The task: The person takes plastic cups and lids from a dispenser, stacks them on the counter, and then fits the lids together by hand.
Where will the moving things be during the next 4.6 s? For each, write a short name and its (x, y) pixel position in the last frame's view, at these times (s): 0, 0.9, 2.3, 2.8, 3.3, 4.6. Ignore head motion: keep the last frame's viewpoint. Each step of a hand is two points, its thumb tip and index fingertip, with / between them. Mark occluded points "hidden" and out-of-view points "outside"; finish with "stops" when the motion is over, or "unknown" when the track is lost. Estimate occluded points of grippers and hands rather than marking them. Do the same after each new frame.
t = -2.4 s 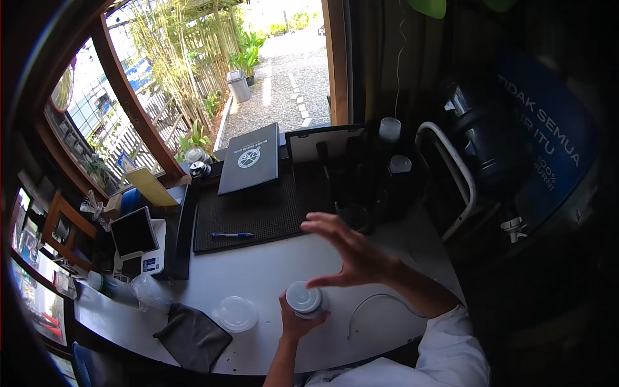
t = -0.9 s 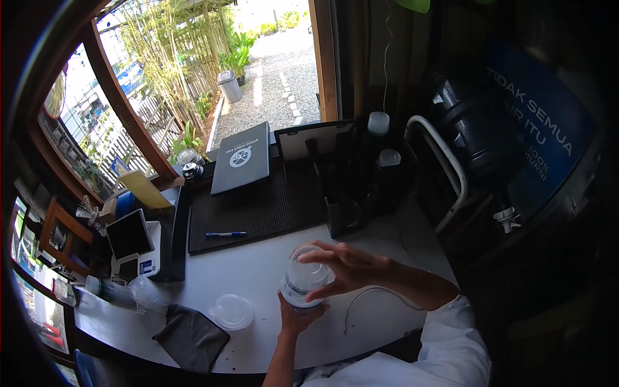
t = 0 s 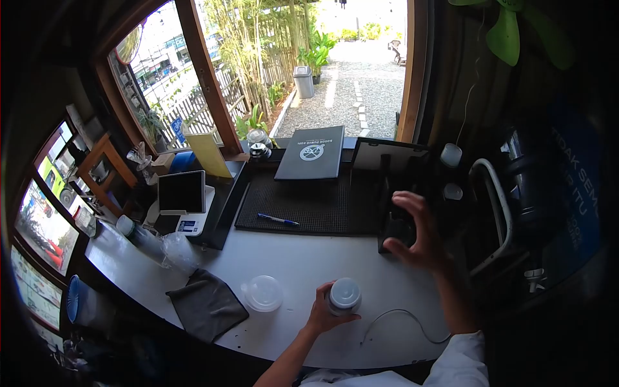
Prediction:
clear plastic cup with green print: hidden (468, 130) (454, 156) (454, 156) hidden hidden
clear plastic cup with green print: hidden hidden (345, 296) (424, 234) (452, 149) hidden
right hand: (383, 246)/(395, 201) (468, 119)/(487, 113) (331, 315)/(347, 287) (413, 272)/(452, 224) (445, 140)/(461, 134) (449, 136)/(462, 124)

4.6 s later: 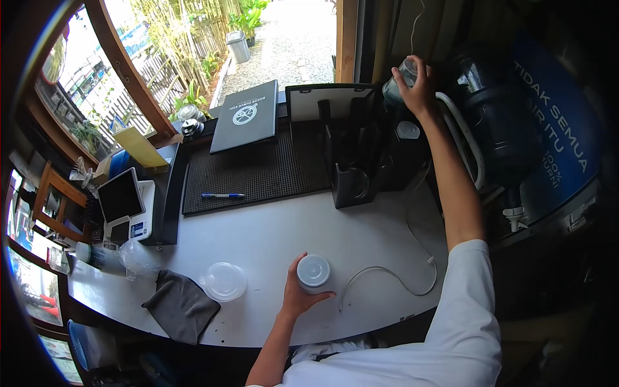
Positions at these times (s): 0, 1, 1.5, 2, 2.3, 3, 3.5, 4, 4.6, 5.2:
stack of clear plastic cups with green print: (313, 274) (314, 274) (316, 272) (316, 272) (311, 274) (310, 286) (310, 287) (314, 285) (317, 283) (321, 289)
clear plastic cup with green print: hidden hidden (425, 67) (399, 87) (406, 89) (406, 89) hidden hidden hidden hidden
clear plastic cup with green print: hidden hidden hidden hidden hidden (430, 56) (401, 86) stops
clear plastic cup with green print: hidden hidden hidden hidden hidden hidden hidden hidden (321, 277) (410, 241)
left hand: (333, 293)/(303, 257) (330, 289)/(300, 258) (333, 289)/(304, 257) (333, 289)/(304, 257) (329, 291)/(302, 259) (328, 303)/(300, 273) (328, 302)/(302, 273) (327, 302)/(302, 271) (327, 303)/(301, 270) (332, 308)/(305, 279)
right hand: (394, 70)/(409, 56) (308, 295)/(300, 247) (425, 61)/(456, 51) (391, 83)/(410, 69) (316, 297)/(301, 233) (435, 34)/(451, 30) (394, 80)/(412, 67) (396, 141)/(405, 140) (323, 255)/(345, 200) (451, 246)/(443, 201)

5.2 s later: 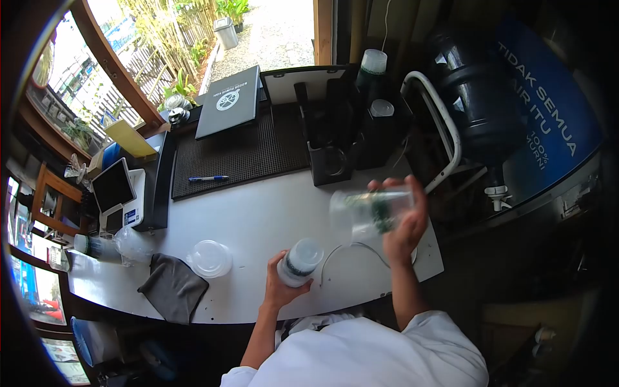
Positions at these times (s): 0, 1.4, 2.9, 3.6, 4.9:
stack of clear plastic cups with green print: (300, 263) (305, 264) (303, 276) (297, 275) (305, 266)
clear plastic cup with green print: hidden (393, 88) (337, 163) (329, 155) (383, 105)
left hand: (311, 283)/(284, 253) (307, 288)/(299, 259) (308, 301)/(295, 271) (305, 299)/(286, 271) (314, 294)/(295, 261)
right hand: (413, 217)/(407, 175) (379, 93)/(414, 66) (355, 110)/(360, 98) (325, 158)/(318, 140) (357, 162)/(369, 128)

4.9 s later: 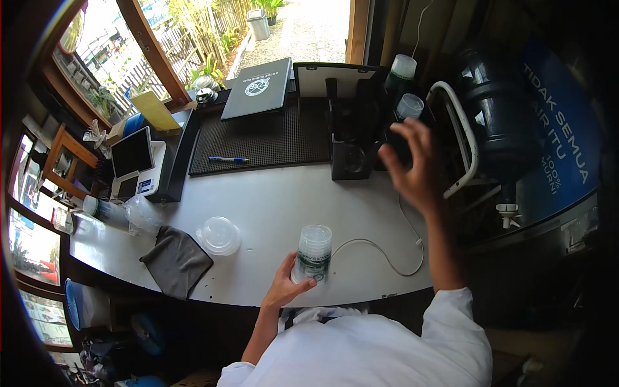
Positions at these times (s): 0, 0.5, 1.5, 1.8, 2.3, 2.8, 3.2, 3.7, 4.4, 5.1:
stack of clear plastic cups with green print: (313, 254) (358, 246) (390, 244) (411, 256) (405, 260) (400, 266) (398, 264) (402, 262) (419, 266) (324, 230)
black cup and lid organizer: (352, 138) (352, 138) (352, 138) (347, 139) (351, 138) (350, 139) (352, 138) (365, 135) (341, 140) (348, 140)
left hand: (319, 283)/(304, 248) (351, 284)/(328, 228) (327, 158)/(323, 156) (332, 155)/(334, 151) (334, 157)/(340, 146) (323, 158)/(328, 158) (327, 158)/(328, 161) (354, 129)/(351, 130) (321, 161)/(332, 156) (320, 166)/(329, 162)
right hand: (379, 156)/(394, 126) (353, 248)/(381, 216) (400, 247)/(383, 225) (418, 266)/(405, 238) (405, 273)/(399, 241) (399, 280)/(396, 246) (397, 279)/(394, 245) (399, 281)/(396, 240) (414, 286)/(411, 247) (308, 245)/(328, 210)

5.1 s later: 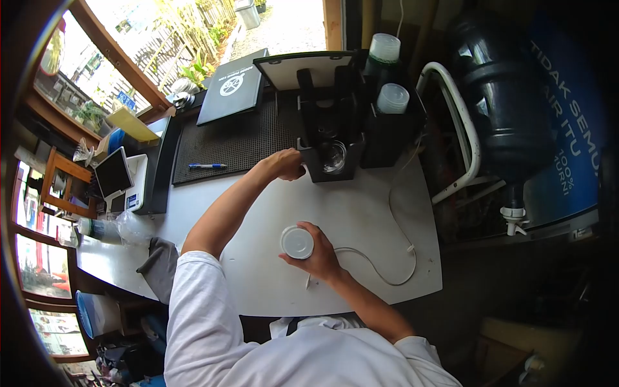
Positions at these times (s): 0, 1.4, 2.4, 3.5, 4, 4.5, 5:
small stack of clear plastic lids: (334, 157) hidden (265, 159) (265, 187) (283, 150) (342, 131) hidden
left hand: (299, 167)/(311, 161) (305, 172)/(316, 157) (239, 153)/(263, 145) (240, 181)/(255, 154) (290, 168)/(280, 128) (327, 139)/(336, 128) (337, 150)/(340, 145)
right hand: (283, 258)/(302, 222) (315, 163)/(310, 166) (297, 206)/(280, 178) (277, 215)/(288, 171) (318, 219)/(333, 181) (362, 245)/(370, 222) (347, 259)/(349, 238)

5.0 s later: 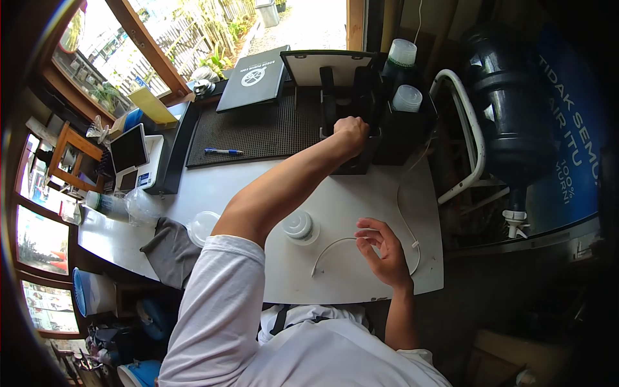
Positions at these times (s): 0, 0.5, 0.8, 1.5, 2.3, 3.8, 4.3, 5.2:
stack of clear plastic cups with green print: (300, 227) (300, 227) (300, 227) (300, 227) (300, 227) (296, 241) (307, 251) (296, 235)
clear plastic cup with green print: hidden hidden hidden hidden hidden (426, 79) (399, 91) hidden
clear plastic cup with green print: hidden hidden hidden hidden hidden (298, 225) (316, 232) (410, 91)
left hand: (353, 144)/(355, 139) (349, 165)/(358, 143) (346, 169)/(351, 151) (362, 158)/(363, 147) (271, 212)/(271, 181) (284, 266)/(289, 239) (301, 272)/(305, 227) (263, 241)/(289, 227)
right hand: (357, 243)/(360, 223) (363, 248)/(366, 229) (362, 250)/(364, 230) (353, 251)/(353, 231) (286, 250)/(308, 207) (410, 77)/(448, 69) (298, 255)/(323, 201) (394, 90)/(418, 70)

